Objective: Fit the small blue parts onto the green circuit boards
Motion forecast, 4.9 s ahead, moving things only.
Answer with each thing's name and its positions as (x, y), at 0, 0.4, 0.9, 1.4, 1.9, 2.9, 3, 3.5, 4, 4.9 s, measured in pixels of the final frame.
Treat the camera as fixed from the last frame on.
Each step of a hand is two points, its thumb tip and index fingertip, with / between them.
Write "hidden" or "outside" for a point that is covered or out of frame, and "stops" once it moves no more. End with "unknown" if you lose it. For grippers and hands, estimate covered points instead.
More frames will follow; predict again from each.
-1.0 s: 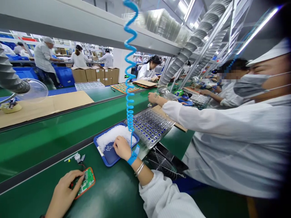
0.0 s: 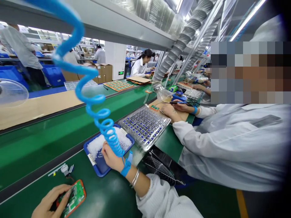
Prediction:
green circuit board with orange rim: (73, 198) (59, 214) (59, 213) (59, 212) outside (12, 145) (27, 146) (31, 158) hidden hidden
left hand: (68, 195)/(69, 188) (70, 195)/(71, 190) (69, 193)/(70, 192) (72, 194)/(72, 194) (72, 189)/(73, 195) (30, 146)/(16, 139) (42, 144)/(25, 138) (47, 150)/(42, 144) (52, 159)/(52, 153) (54, 161)/(54, 158)
right hand: (103, 152)/(101, 155) (74, 186)/(73, 188) (72, 189)/(73, 190) (76, 189)/(76, 191) (78, 187)/(77, 192) (103, 148)/(102, 148) (105, 147)/(104, 148) (107, 149)/(106, 151) unknown

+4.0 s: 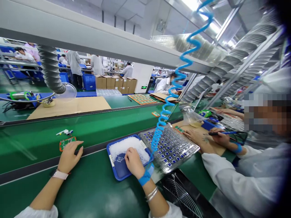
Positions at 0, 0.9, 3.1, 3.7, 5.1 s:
left hand: (83, 148)/(83, 143) (83, 150)/(82, 148) (74, 162)/(74, 158) (74, 162)/(74, 159) (73, 164)/(73, 160)

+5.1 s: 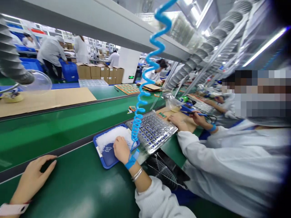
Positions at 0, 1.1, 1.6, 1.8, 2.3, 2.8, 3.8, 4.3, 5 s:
green circuit board with orange rim: (133, 109) (133, 109) (133, 109) (133, 109) (133, 109) (133, 109) (104, 119) (95, 119) (77, 183)
left hand: (57, 163)/(57, 158) (58, 160)/(58, 159) (54, 159)/(54, 158) (56, 159)/(54, 158) (54, 159)/(51, 166) (52, 157)/(51, 170) (108, 121)/(101, 118) (101, 120)/(94, 116) (79, 189)/(79, 173)

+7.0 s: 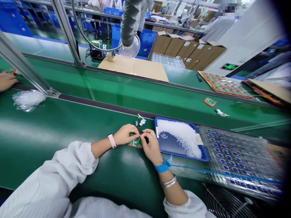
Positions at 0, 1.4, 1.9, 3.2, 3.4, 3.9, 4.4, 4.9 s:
green circuit board with orange rim: (136, 141) (153, 68) (134, 91) (114, 84) stops
left hand: (140, 136)/(140, 138) (135, 91)/(130, 81) (126, 96)/(125, 91) (125, 94)/(125, 87) (124, 94)/(125, 87) (124, 94)/(124, 87) (124, 95)/(124, 87) (125, 98)/(124, 95)
right hand: (142, 136)/(140, 139) (171, 134)/(170, 136) (171, 136)/(168, 137) (172, 137)/(168, 138) stops

